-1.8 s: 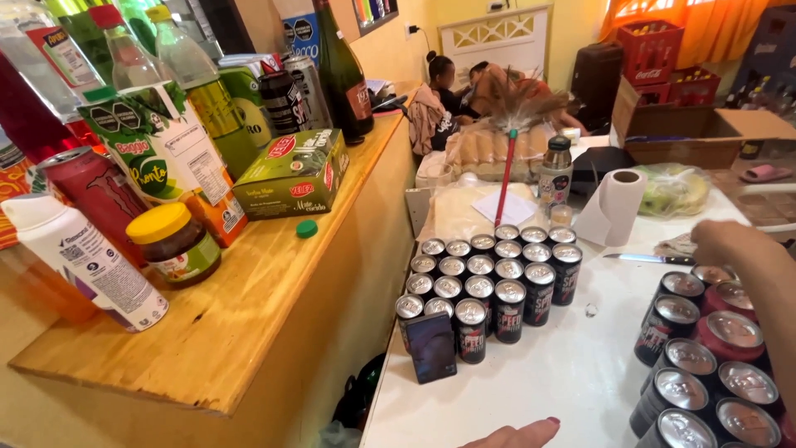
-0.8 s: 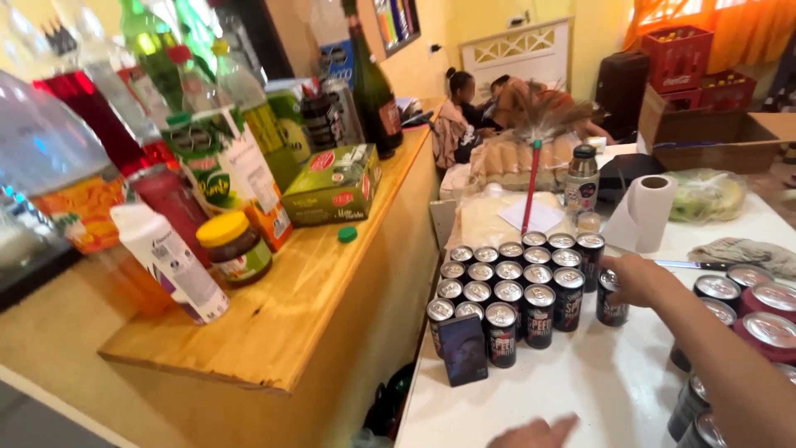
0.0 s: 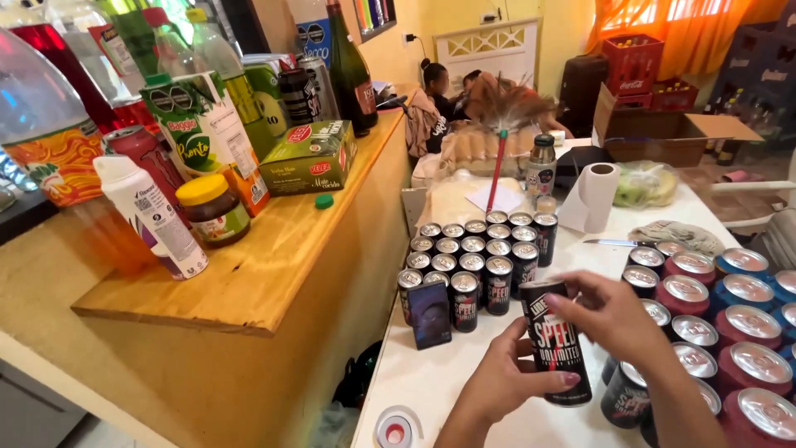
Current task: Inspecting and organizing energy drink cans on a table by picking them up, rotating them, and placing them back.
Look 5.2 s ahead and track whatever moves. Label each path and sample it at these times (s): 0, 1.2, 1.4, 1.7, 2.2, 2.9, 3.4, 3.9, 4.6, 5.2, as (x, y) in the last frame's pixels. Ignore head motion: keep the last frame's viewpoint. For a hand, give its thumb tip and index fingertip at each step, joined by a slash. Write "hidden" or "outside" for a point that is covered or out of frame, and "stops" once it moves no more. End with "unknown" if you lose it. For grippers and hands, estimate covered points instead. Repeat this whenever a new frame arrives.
left hand: (571, 378)/(555, 318) (551, 365)/(539, 306) (543, 363)/(534, 311) (532, 342)/(541, 319) (540, 343)/(537, 324) (538, 339)/(540, 325) (545, 346)/(538, 324) (540, 340)/(539, 314) (549, 348)/(532, 302) (555, 348)/(519, 297)
right hand: (550, 300)/(548, 289) (603, 360)/(580, 317) (603, 351)/(573, 318) (590, 367)/(576, 317) (584, 361)/(570, 328) (590, 357)/(570, 328) (590, 358)/(570, 331) (585, 362)/(571, 325) (572, 397)/(576, 316) (581, 371)/(568, 317)

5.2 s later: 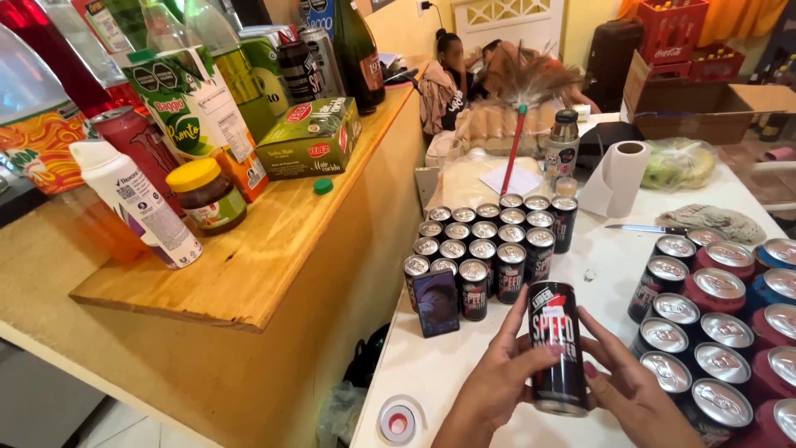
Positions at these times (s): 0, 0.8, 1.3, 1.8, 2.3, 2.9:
black Speed energy drink can: (556, 347) (559, 359) (562, 359) (564, 360) (562, 360) (566, 366)
left hand: (558, 344)/(523, 286) (570, 399)/(570, 335) (572, 401)/(572, 333) (571, 403)/(571, 333) (567, 403)/(570, 334) (548, 376)/(575, 336)
right hand: (586, 368)/(576, 309) (579, 391)/(578, 344) (579, 390)/(581, 347) stops

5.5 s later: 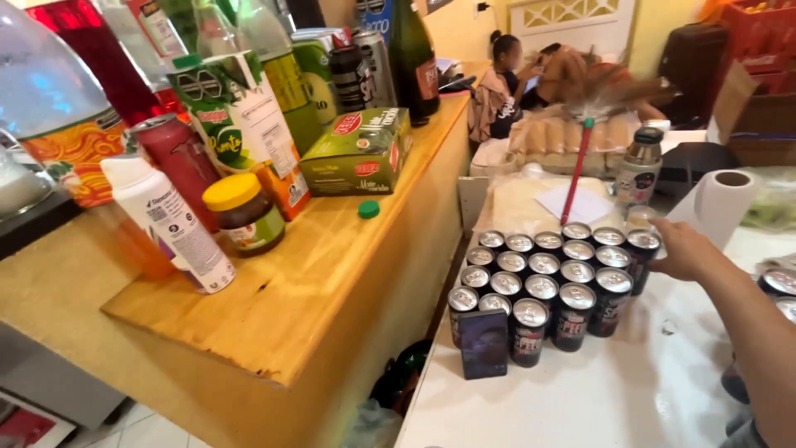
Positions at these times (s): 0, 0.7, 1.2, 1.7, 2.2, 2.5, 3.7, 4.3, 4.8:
black Speed energy drink can: (639, 260) (675, 290) outside (634, 431) outside outside (669, 447) stops
right hand: (639, 266)/(644, 218) (677, 282)/(673, 252) (701, 416)/(677, 368) outside outside/(699, 382) outside/(672, 381) (718, 427)/(654, 389) (714, 427)/(653, 392) (709, 428)/(652, 392)

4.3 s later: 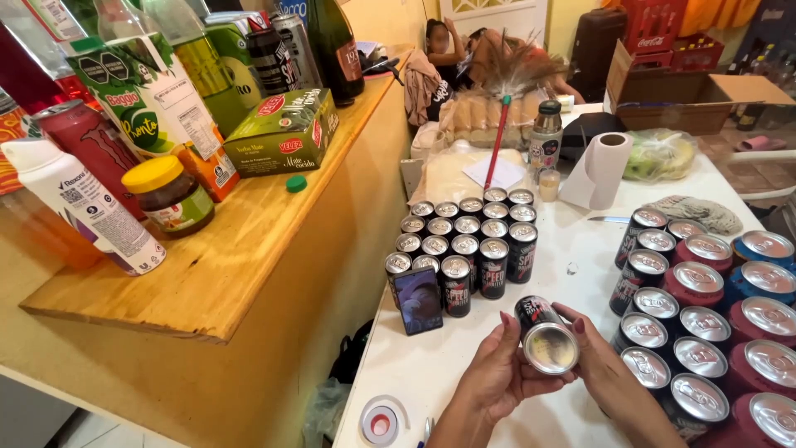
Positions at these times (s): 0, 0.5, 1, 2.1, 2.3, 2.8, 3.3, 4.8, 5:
black Speed energy drink can: (545, 333) (544, 332) (544, 333) (545, 333) (545, 334) (545, 337) (540, 358) (545, 363) (547, 364)
left hand: (509, 310)/(545, 320) (512, 308)/(541, 321) (517, 309)/(540, 318) (521, 310)/(537, 317) (520, 310)/(537, 317) (535, 325)/(522, 293) (556, 379)/(524, 283) (556, 409)/(544, 310) (560, 411)/(551, 343)
right hand: (578, 316)/(547, 306) (576, 319)/(547, 307) (577, 320)/(546, 307) (580, 319)/(550, 306) (579, 319)/(548, 307) (573, 327)/(552, 292) (563, 348)/(560, 288) (572, 390)/(563, 310) (699, 330)/(647, 286)

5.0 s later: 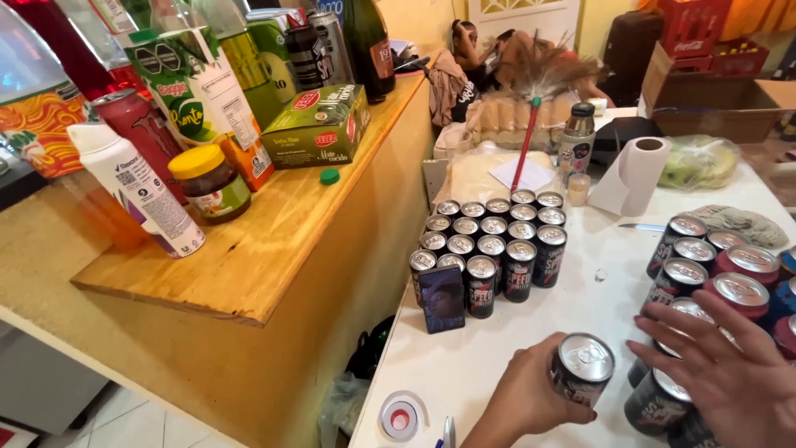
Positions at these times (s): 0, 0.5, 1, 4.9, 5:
black Speed energy drink can: (580, 370) (580, 370) (583, 369) (634, 260) (634, 260)
black Speed energy drink can: (549, 256) (549, 256) (549, 256) (570, 289) (575, 289)
right hand: (748, 345)/(690, 296) (768, 337)/(709, 286) (613, 433)/(589, 327) (569, 294)/(574, 267) (574, 296)/(581, 267)

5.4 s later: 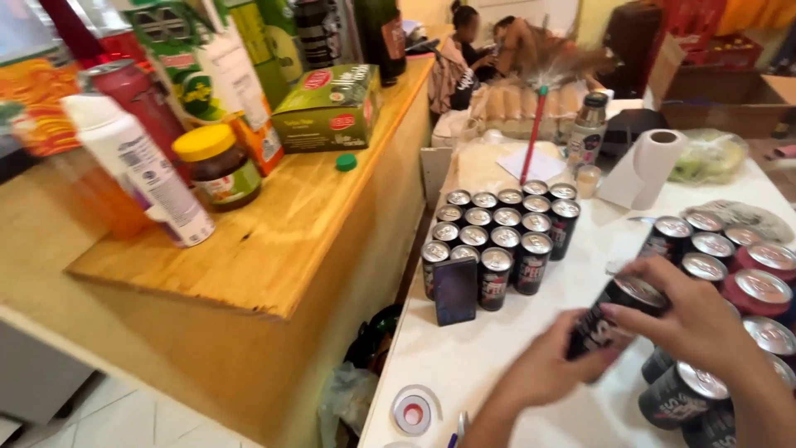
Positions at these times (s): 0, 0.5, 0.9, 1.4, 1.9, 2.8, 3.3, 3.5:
black Speed energy drink can: (609, 326) (622, 363) (598, 343) (589, 339) (592, 339) (600, 334) stops
left hand: (606, 349)/(583, 310) (629, 356)/(614, 338) (589, 322)/(601, 326) (575, 320)/(596, 330) (576, 316)/(601, 329) (590, 337)/(596, 314) (589, 334)/(594, 313) (581, 326)/(585, 313)
right hand: (610, 311)/(621, 281) (642, 327)/(637, 296) (648, 335)/(640, 297) (794, 312)/(718, 289) outside/(702, 291) (661, 336)/(631, 303) (641, 344)/(618, 303) (633, 349)/(614, 298)

